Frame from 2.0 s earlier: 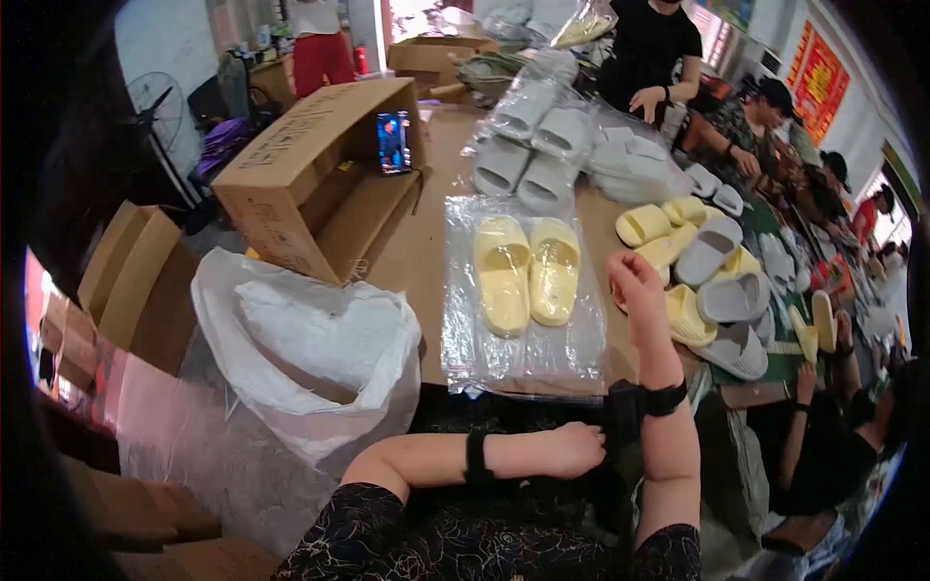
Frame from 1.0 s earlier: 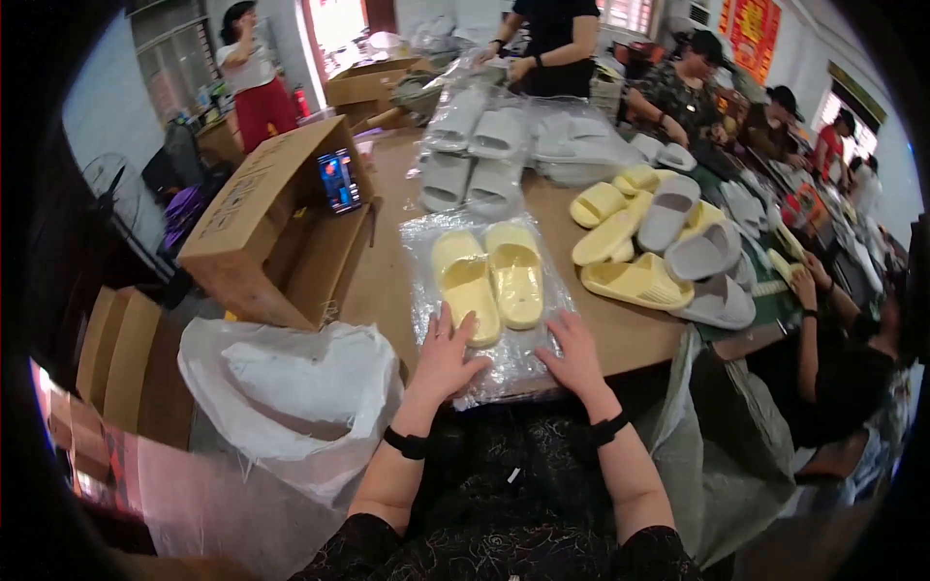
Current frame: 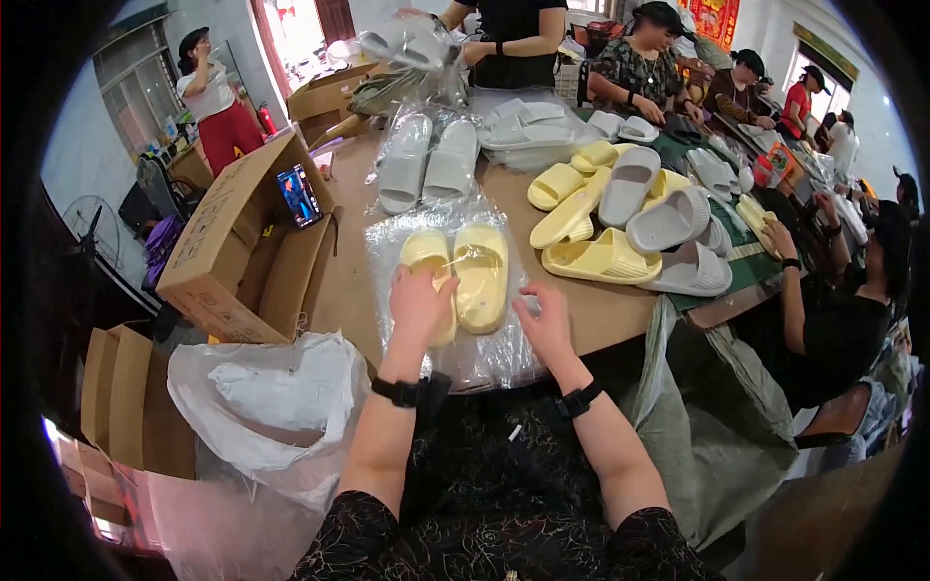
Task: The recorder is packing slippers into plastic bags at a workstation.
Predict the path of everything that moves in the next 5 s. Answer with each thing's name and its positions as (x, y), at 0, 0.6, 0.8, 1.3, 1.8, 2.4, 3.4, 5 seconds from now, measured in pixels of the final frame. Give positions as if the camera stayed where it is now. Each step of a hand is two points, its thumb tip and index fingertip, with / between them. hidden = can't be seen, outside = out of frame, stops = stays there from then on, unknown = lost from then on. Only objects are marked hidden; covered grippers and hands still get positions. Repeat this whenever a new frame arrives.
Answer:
bagged pair of yellow slippers: (455, 279) (450, 271) (463, 279) (629, 303) (703, 410) hidden hidden hidden
yellow slipper: (600, 259) (600, 259) (600, 259) (600, 259) (600, 259) (600, 259) (522, 219) (562, 281)
yellow slipper: (570, 209) (570, 209) (570, 209) (570, 209) (570, 209) (570, 209) (548, 262) (499, 271)
left hand: (456, 285)/(430, 277) (431, 333)/(410, 304) (426, 324)/(405, 302) (429, 324)/(410, 305) (428, 328)/(405, 307) (431, 336)/(408, 314) (444, 333)/(416, 311) (404, 311)/(399, 295)
right hand: (512, 304)/(519, 294) (446, 262)/(456, 262) (461, 267)/(471, 266) (647, 290)/(643, 289) (723, 388)/(720, 403) (561, 223)/(563, 252) (612, 212)/(591, 179) (830, 328)/(823, 324)

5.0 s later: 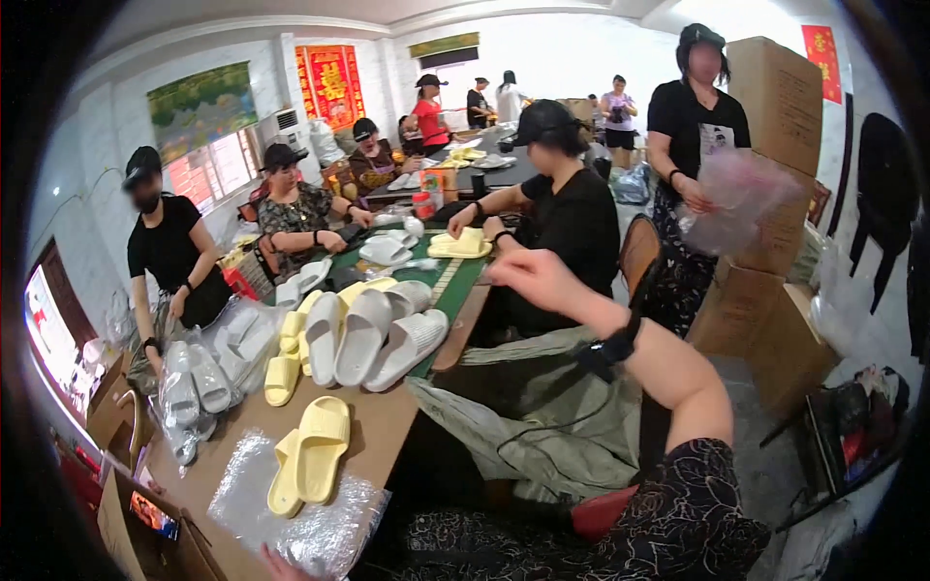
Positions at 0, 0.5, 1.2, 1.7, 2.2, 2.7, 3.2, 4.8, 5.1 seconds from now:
stack of clear plastic bags with pink edges: (738, 200) (738, 200) (713, 318) (526, 355) (248, 477) (272, 497) (266, 514) (283, 521) (283, 517)
single clear plastic bag: hidden hidden hidden hidden hidden hidden hidden (246, 566) (211, 559)
left hand: (277, 551)/(267, 544) (484, 477)/(428, 385) (652, 393)/(673, 372) (541, 461)/(558, 427) (278, 539)/(263, 515) (295, 556)/(283, 541) (360, 561)/(332, 540) outside/(203, 572) (170, 576)/(161, 557)
right hand: (496, 273)/(494, 274) (723, 317)/(696, 317) (672, 332)/(661, 316) (428, 329)/(411, 326) (301, 381)/(295, 389) (284, 399)/(284, 412) (288, 449)/(295, 448) (298, 461)/(280, 447) (311, 462)/(292, 450)

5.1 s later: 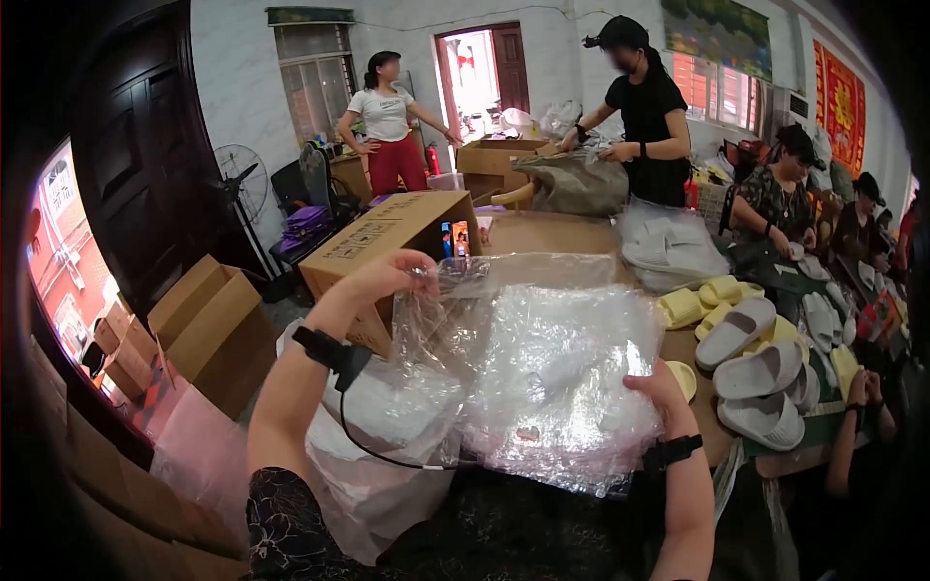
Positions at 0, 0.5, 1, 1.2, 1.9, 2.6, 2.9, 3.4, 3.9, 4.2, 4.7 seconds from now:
stack of clear plastic bags with pink edges: (559, 381) (564, 384) (573, 379) (577, 378) (565, 383) (616, 387) (616, 392) (634, 397) (624, 390) (604, 371) (557, 379)
single clear plastic bag: (472, 327) (486, 274) (585, 361) (589, 376) hidden hidden hidden hidden hidden hidden hidden
left hand: (417, 288)/(434, 275) (471, 201)/(484, 191) (627, 301)/(632, 301) (640, 324)/(646, 320) (481, 333)/(472, 329) (522, 341)/(518, 355) (505, 353)/(506, 354) (522, 327)/(508, 304) (578, 322)/(573, 338) (554, 326)/(546, 320) (484, 346)/(488, 343)
right hand: (627, 384)/(628, 359) (627, 378)/(628, 355) (624, 382)/(626, 358) (649, 370)/(637, 358) (638, 373)/(641, 364) (712, 388)/(704, 391) (710, 389)/(707, 390) (712, 394)/(708, 396) (703, 383)/(701, 377) (686, 346)/(687, 328) (609, 344)/(606, 349)

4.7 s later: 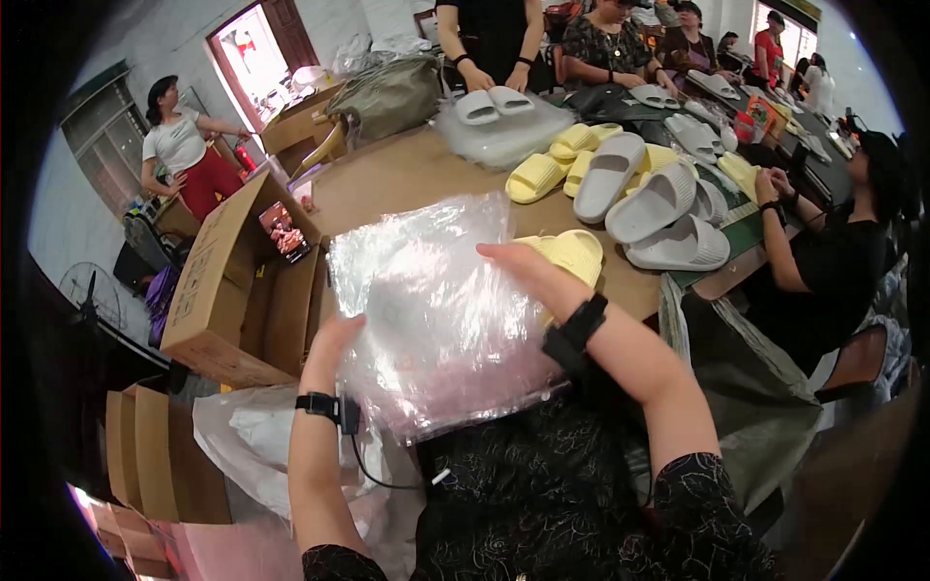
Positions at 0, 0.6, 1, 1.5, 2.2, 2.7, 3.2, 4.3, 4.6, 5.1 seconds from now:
yellow slipper: (575, 261) (571, 272) (572, 162) (576, 103) (500, 271) (497, 273) (390, 336) (388, 361) (380, 394) (381, 341)
yellow slipper: (536, 250) (536, 250) (537, 228) (492, 207) (421, 335) stops
left hand: (353, 319)/(356, 312) (364, 324)/(359, 311) (368, 321)/(359, 305) (386, 303)/(346, 293) (447, 343)/(421, 319) (446, 342)/(421, 319) (385, 351)/(414, 321) (450, 342)/(418, 317) (450, 347)/(424, 323) (455, 346)/(427, 324)
right hand: (473, 248)/(474, 254) (544, 259)/(564, 270) (554, 182)/(567, 189) (552, 112)/(562, 136) (483, 280)/(495, 267) (504, 334)/(528, 295) (416, 395)/(418, 356) (456, 387)/(425, 383) (437, 392)/(441, 364) (438, 369)/(432, 333)

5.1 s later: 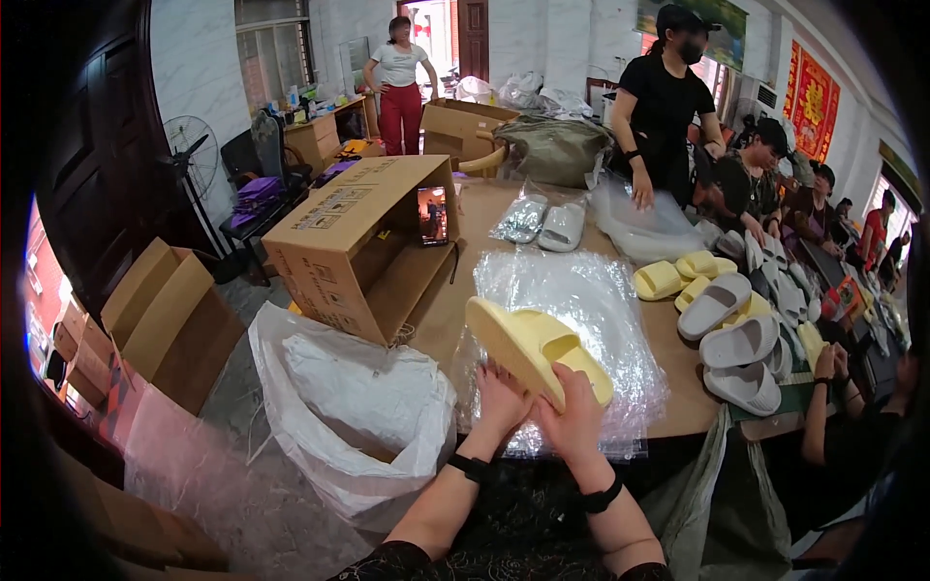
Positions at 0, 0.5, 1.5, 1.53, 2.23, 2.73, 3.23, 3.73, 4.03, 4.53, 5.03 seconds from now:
yellow slipper: (514, 353) (507, 382) (569, 366) (568, 372) (667, 410) (665, 440) (584, 460) (569, 419) (575, 340) (566, 355) (566, 357)
yellow slipper: (570, 356) (570, 356) (622, 362) (620, 369) (694, 424) (702, 437) (641, 446) (626, 406) (627, 347) (616, 358) (616, 359)
left hand: (539, 390)/(524, 360) (531, 390)/(519, 367) (538, 385)/(525, 356) (537, 385)/(524, 355) (551, 414)/(556, 370) (562, 393)/(559, 379) (560, 377)/(568, 369) (592, 415)/(608, 401) (601, 430)/(623, 415) (554, 373)/(545, 341) (549, 381)/(541, 350)
right hand: (540, 399)/(555, 368) (538, 429)/(536, 399) (585, 354)/(601, 361) (585, 356)/(601, 364) (688, 406)/(688, 408) (686, 445)/(684, 446) (604, 461)/(615, 460) (594, 414)/(606, 416) (591, 347)/(604, 355) (583, 347)/(596, 353) (583, 350)/(596, 357)

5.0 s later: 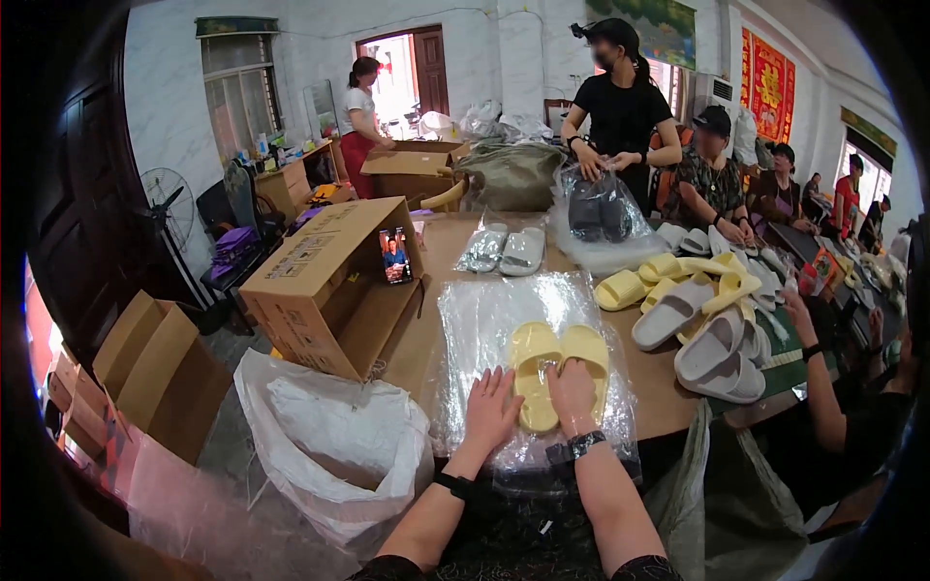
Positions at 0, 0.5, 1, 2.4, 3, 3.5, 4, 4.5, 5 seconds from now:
yellow slipper: (535, 375) (537, 374) (537, 374) (531, 370) (544, 361) (743, 472) hidden hidden hidden
yellow slipper: (586, 370) (586, 372) (586, 372) (579, 368) (590, 357) (755, 468) hidden hidden hidden
single clear plastic bag: (549, 378) (553, 382) (553, 382) (552, 375) (562, 371) (729, 469) hidden hidden hidden
grey slipper: (709, 346) (709, 346) (709, 346) (709, 346) (709, 346) (709, 346) (709, 346) (690, 345) (715, 333)
right hand: (552, 366)/(566, 372) (551, 369)/(567, 369) (564, 474)/(562, 471) (548, 359)/(561, 362) (571, 358)/(577, 367) (743, 481)/(742, 470) (708, 394)/(704, 398) (659, 317)/(695, 335) (692, 320)/(707, 327)

